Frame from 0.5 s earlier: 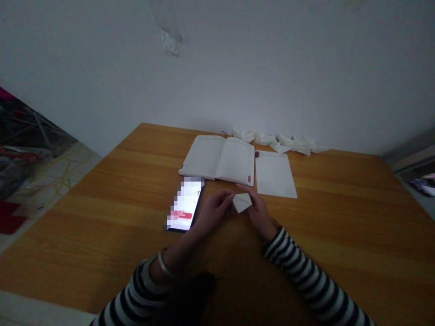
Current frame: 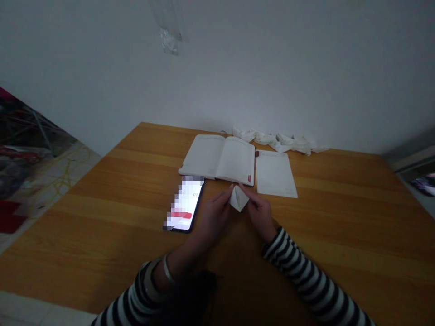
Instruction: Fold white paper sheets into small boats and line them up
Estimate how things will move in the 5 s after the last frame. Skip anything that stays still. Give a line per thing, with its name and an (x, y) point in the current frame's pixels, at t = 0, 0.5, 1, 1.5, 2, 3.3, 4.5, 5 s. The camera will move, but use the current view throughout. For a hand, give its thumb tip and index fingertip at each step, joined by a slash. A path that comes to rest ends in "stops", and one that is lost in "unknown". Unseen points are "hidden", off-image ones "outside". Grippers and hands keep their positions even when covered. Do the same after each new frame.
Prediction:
left hand: (229, 203)/(236, 187) (230, 205)/(240, 193) (230, 195)/(230, 189) (235, 198)/(235, 203) (233, 198)/(229, 202) (227, 197)/(225, 206) (233, 203)/(233, 191) (231, 197)/(231, 195)
right hand: (246, 200)/(240, 186) (247, 200)/(241, 197) (243, 200)/(238, 195) (238, 201)/(237, 196) (234, 202)/(231, 208) (233, 206)/(235, 224) (240, 206)/(235, 188) (241, 199)/(244, 204)

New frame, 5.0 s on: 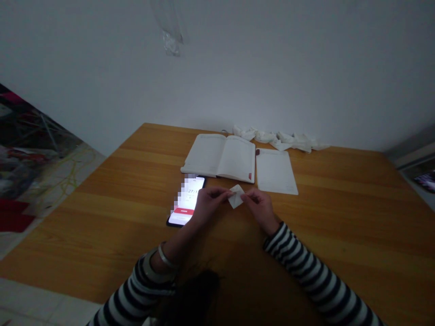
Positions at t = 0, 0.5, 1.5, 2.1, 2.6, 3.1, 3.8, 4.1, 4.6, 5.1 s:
left hand: (232, 193)/(232, 192) (235, 194)/(235, 197) (235, 193)/(235, 198) (232, 193)/(233, 197) (234, 199)/(237, 196) (234, 196)/(237, 193) (236, 194)/(228, 200) (236, 194)/(231, 188) (236, 198)/(235, 201) (235, 197)/(236, 192)
right hand: (241, 195)/(245, 201) (242, 194)/(243, 190) (239, 197)/(239, 193) (240, 197)/(238, 197) (246, 198)/(240, 195) (245, 195)/(244, 194) (242, 195)/(248, 203) (242, 194)/(251, 191) (240, 197)/(241, 189) (239, 197)/(241, 195)

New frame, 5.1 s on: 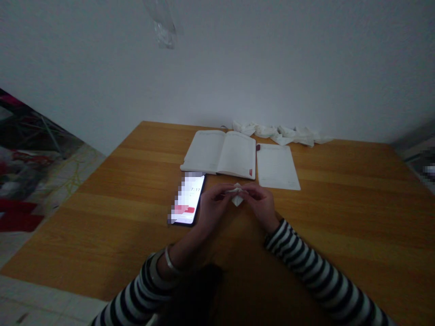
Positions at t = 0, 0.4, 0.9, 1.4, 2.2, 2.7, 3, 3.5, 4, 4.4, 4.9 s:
white folded paper boat: (237, 195) (238, 189) (239, 198) (233, 186) (236, 193) (229, 198) (232, 194) (239, 188) (228, 188) (228, 188) (236, 192)
left hand: (235, 194)/(236, 189) (236, 198)/(237, 192) (238, 197)/(239, 198) (214, 180)/(221, 182) (236, 190)/(231, 178) (234, 188)/(231, 190) (232, 186)/(237, 182) (240, 193)/(244, 198) (225, 200)/(231, 178) (232, 199)/(238, 187) (230, 198)/(230, 188)
right hand: (240, 193)/(241, 192) (241, 195)/(240, 194) (243, 194)/(240, 194) (255, 184)/(252, 188) (237, 193)/(235, 200) (232, 199)/(231, 183) (237, 192)/(232, 181) (243, 187)/(239, 175) (232, 202)/(228, 187) (239, 197)/(232, 183) (244, 197)/(239, 181)

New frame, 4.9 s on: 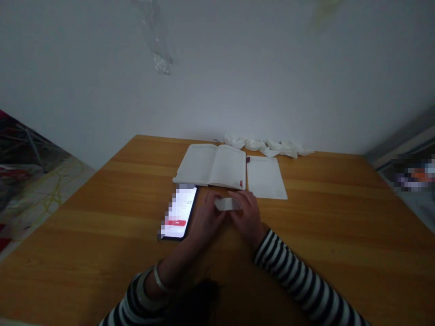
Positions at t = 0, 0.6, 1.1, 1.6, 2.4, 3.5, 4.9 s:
white folded paper boat: (228, 204) (229, 208) (229, 207) (283, 157) (267, 140) (269, 145) (265, 145)
left hand: (222, 210)/(222, 200) (221, 211)/(228, 204) (215, 209)/(218, 204) (229, 200)/(234, 192) (261, 154)/(261, 156) (262, 148)/(265, 143) (260, 146)/(261, 148)
right hand: (235, 208)/(229, 193) (233, 213)/(230, 206) (233, 216)/(234, 209) (286, 164)/(284, 167) (273, 143)/(269, 143) (273, 148)/(267, 150) (267, 153)/(262, 153)

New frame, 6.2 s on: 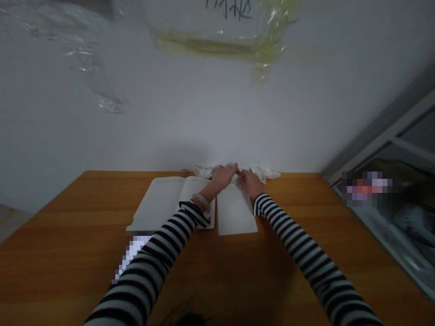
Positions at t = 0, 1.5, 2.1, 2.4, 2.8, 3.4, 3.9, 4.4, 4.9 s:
white folded paper boat: (237, 174) (238, 175) (245, 166) (243, 166) (233, 202) (222, 229) (225, 230) (224, 230) (219, 230)
nested white paper boats: (235, 180) (235, 181) (240, 182) (243, 182) (222, 214) (210, 246) (214, 251) (212, 253) (214, 258)
left hand: (231, 177)/(235, 173) (236, 174)/(236, 174) (230, 185)/(235, 181) (231, 180)/(236, 182) (210, 216)/(219, 214) (203, 245)/(208, 227) (208, 248)/(212, 223) (212, 235)/(215, 231) (210, 238)/(216, 231)
right hand: (241, 180)/(238, 177) (241, 175)/(241, 175) (247, 171)/(247, 163) (249, 170)/(246, 166) (233, 207)/(231, 205) (217, 235)/(214, 234) (221, 235)/(220, 233) (222, 231)/(219, 227) (221, 236)/(218, 235)

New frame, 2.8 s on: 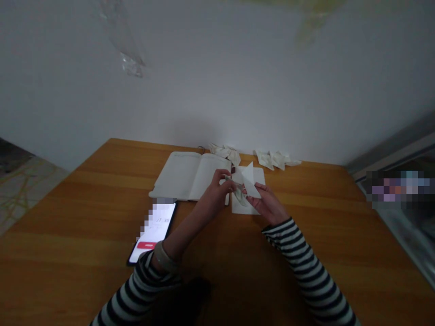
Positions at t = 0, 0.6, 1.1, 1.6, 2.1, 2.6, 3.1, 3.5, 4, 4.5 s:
white folded paper boat: (249, 181) (238, 205) (239, 207) (239, 207) (234, 206) (236, 215) (238, 216) (238, 217) (238, 225) (234, 224)
nested white paper boats: (237, 191) (225, 218) (229, 223) (227, 225) (228, 229) (223, 233) (229, 236) (227, 235) (224, 240) (228, 241)
left hand: (226, 192)/(235, 191) (218, 216)/(224, 201) (223, 219)/(228, 198) (227, 209)/(231, 206) (225, 212)/(230, 206) (232, 214)/(236, 213) (232, 214)/(237, 214) (229, 211)/(238, 208) (227, 199)/(238, 204) unknown
right hand: (249, 186)/(247, 184) (233, 209)/(229, 208) (235, 211)/(233, 208) (236, 208)/(233, 203) (235, 212)/(232, 210) (236, 221)/(234, 216) (237, 218)/(236, 214) (236, 220)/(234, 211) (240, 223)/(239, 219) (229, 227)/(227, 224)

